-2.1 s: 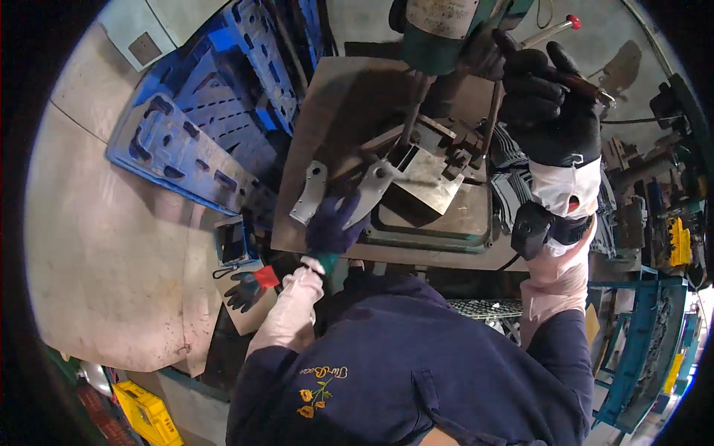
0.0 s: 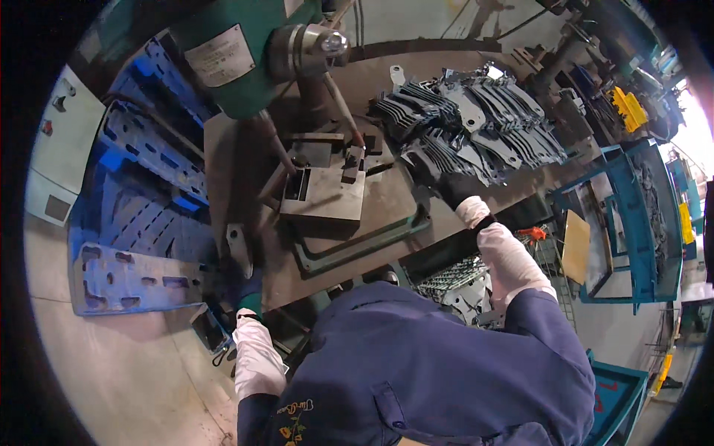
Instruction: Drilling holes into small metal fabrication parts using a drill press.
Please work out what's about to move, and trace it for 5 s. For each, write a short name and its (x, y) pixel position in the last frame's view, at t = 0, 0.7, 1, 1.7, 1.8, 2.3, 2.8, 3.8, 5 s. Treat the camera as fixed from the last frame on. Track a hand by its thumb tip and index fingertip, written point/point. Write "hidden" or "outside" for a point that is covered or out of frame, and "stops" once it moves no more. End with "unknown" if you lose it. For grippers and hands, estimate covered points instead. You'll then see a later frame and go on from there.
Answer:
three-spoke drill press feed handle: (326, 47) (326, 47) (326, 47) (317, 43) (310, 43) (336, 50) (359, 43) (379, 36) (315, 49)
curved metal plate with holes: (424, 165) (360, 216) (335, 227) (291, 199) (289, 199) (288, 199) (289, 196) (287, 200) (284, 215)
left hand: (257, 264)/(230, 254) (357, 251)/(342, 202) (337, 255)/(321, 221) (309, 218)/(285, 195) (308, 219)/(285, 195) (308, 219)/(285, 197) (309, 221)/(287, 197) (309, 219)/(288, 198) (304, 233)/(284, 212)
right hand: (442, 186)/(445, 184) (404, 181)/(392, 185) (376, 180)/(370, 181) (360, 18)/(312, 52) (350, 20)/(310, 44) (339, 145)/(313, 149) (349, 122)/(340, 122) (365, 76)/(361, 67) (332, 28)/(296, 45)

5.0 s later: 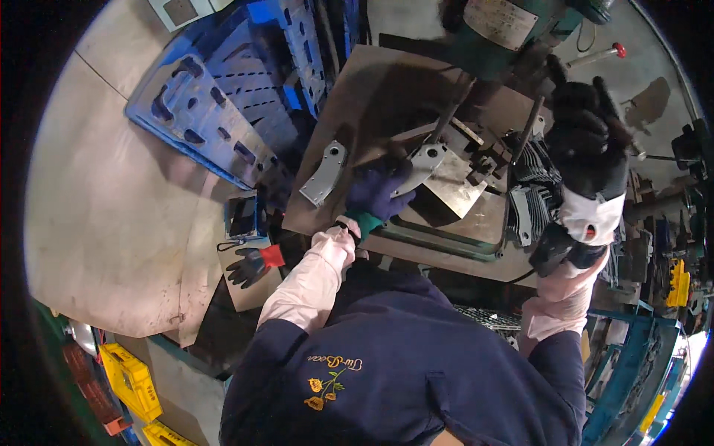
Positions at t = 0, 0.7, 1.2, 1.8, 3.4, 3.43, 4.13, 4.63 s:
curved metal plate with holes: (421, 168) (333, 164) (331, 167) (336, 162) (327, 171) stops
curved metal plate with holes: hidden hidden hidden hidden (474, 223) (471, 222) (417, 165) (423, 161)
left hand: (410, 195)/(405, 165) (336, 189)/(324, 163) (334, 193)/(321, 166) (336, 191)/(322, 163) (451, 250)/(458, 204) (448, 249)/(454, 203) (409, 192)/(405, 161) (418, 186)/(414, 156)
right hand: (601, 93)/(579, 81) (605, 82)/(580, 82) (609, 80)/(584, 87) (540, 209)/(551, 200) (510, 217)/(505, 210) (504, 215)/(498, 210) (615, 101)/(581, 96) (597, 93)/(582, 91)

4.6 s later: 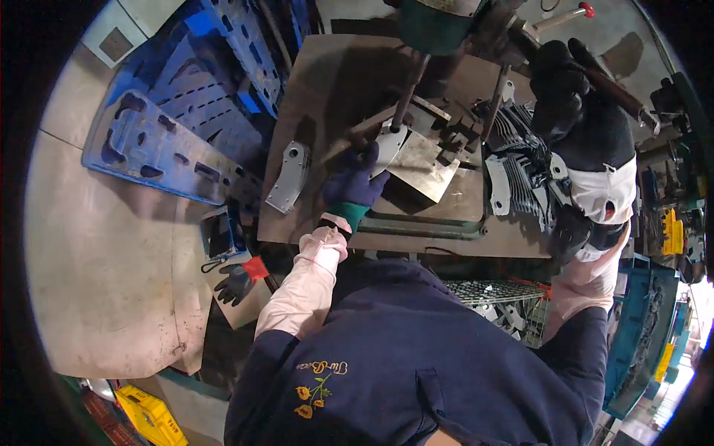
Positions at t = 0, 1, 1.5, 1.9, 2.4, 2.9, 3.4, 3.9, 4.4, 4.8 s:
curved metal plate with holes: (386, 148) (388, 150) (387, 151) (387, 150) (388, 147) (389, 146) (333, 198) (327, 179) stops
left hand: (385, 175)/(375, 145) (383, 177)/(374, 144) (382, 177)/(374, 145) (382, 179)/(370, 145) (385, 175)/(375, 143) (386, 176)/(375, 144) (332, 229)/(318, 204) (335, 205)/(315, 189) (339, 199)/(314, 185) (347, 214)/(330, 192)
right hand: (570, 54)/(551, 54) (482, 106)/(473, 99) (484, 97)/(481, 89) (493, 69)/(493, 67) (477, 92)/(473, 86) (556, 86)/(532, 55) (556, 37)/(536, 46) (548, 157)/(534, 156) (484, 218)/(498, 198) (514, 196)/(515, 196)

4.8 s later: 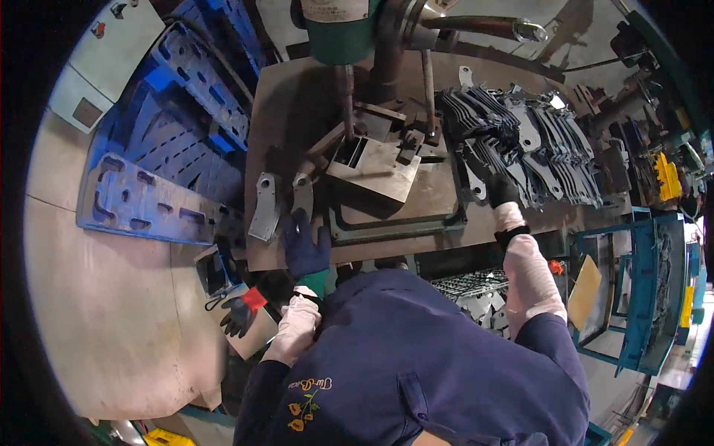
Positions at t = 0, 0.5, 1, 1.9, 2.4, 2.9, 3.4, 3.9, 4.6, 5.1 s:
three-spoke drill press feed handle: (432, 23) (432, 23) (432, 23) (428, 19) (423, 24) (440, 27) (448, 28) (448, 30) (457, 33) (448, 25)
curved metal plate with holes: (477, 167) (427, 217) (362, 199) (346, 166) (347, 162) stops
left hand: (324, 231)/(303, 214) (406, 247)/(402, 193) (365, 229)/(349, 195) (349, 195)/(335, 167) (351, 187)/(335, 158) stops
right hand: (490, 178)/(491, 178) (478, 189)/(462, 193) (467, 98)/(437, 102) (476, 6)/(452, 16) (450, 94)/(412, 80) (416, 103)/(402, 119) (421, 99)/(414, 102) (425, 95)/(418, 96) (438, 56)/(443, 46) (423, 94)/(416, 91)

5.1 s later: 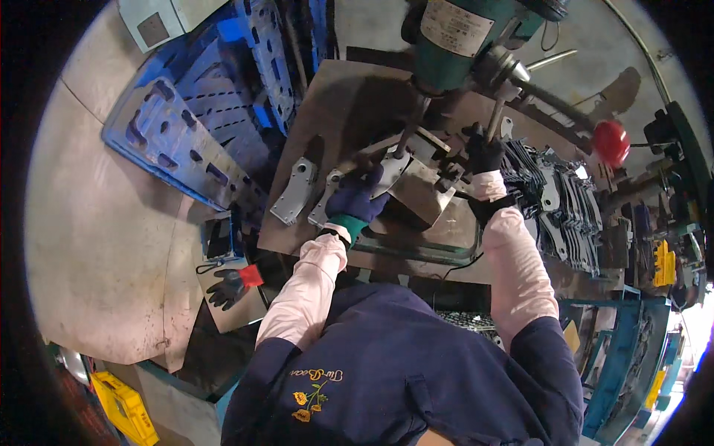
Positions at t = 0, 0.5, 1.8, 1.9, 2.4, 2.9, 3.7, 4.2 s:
curved metal plate with holes: (390, 172) (391, 172) (339, 189) (338, 189) (336, 199) (336, 203) (345, 201) (326, 213)
left hand: (384, 197)/(379, 166) (385, 198)/(378, 167) (345, 214)/(328, 195) (345, 214)/(328, 195) (349, 217)/(325, 196) (336, 228)/(321, 204) (348, 234)/(336, 209) (374, 254)/(373, 228)
right hand: (474, 134)/(469, 130) (509, 120)/(474, 104) (571, 82)/(530, 66) (572, 82)/(531, 66) (575, 80)/(536, 69) (563, 110)/(514, 103) (478, 235)/(487, 235) (513, 230)/(510, 228)

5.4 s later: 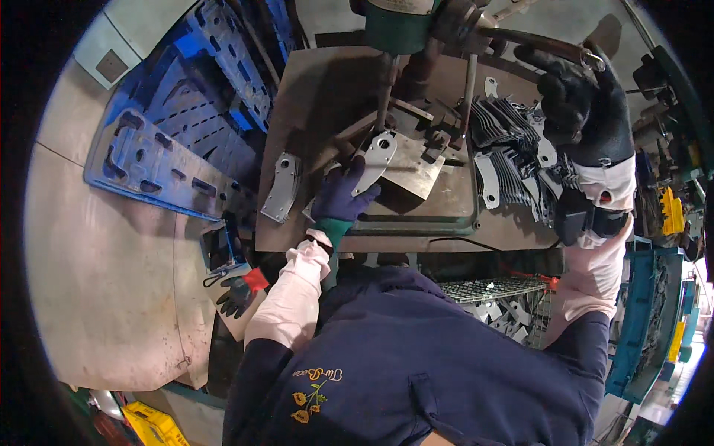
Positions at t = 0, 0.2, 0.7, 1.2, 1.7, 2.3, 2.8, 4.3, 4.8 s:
curved metal plate with holes: (375, 161) (375, 152) (375, 151) (373, 151) (375, 149) (374, 152) (373, 152) (287, 198) (331, 187)
left hand: (376, 191)/(362, 160) (376, 177)/(359, 148) (376, 178)/(360, 148) (376, 178)/(360, 148) (375, 177)/(360, 148) (374, 178)/(359, 148) (376, 177)/(358, 149) (296, 229)/(279, 208) (338, 210)/(320, 189)
right hand: (585, 50)/(531, 50) (572, 37)/(518, 42) (484, 105)/(462, 97) (450, 117)/(440, 127) (454, 106)/(448, 107) (460, 85)/(451, 90) (467, 77)/(468, 75) (559, 42)/(507, 3) (560, 36)/(494, 2)

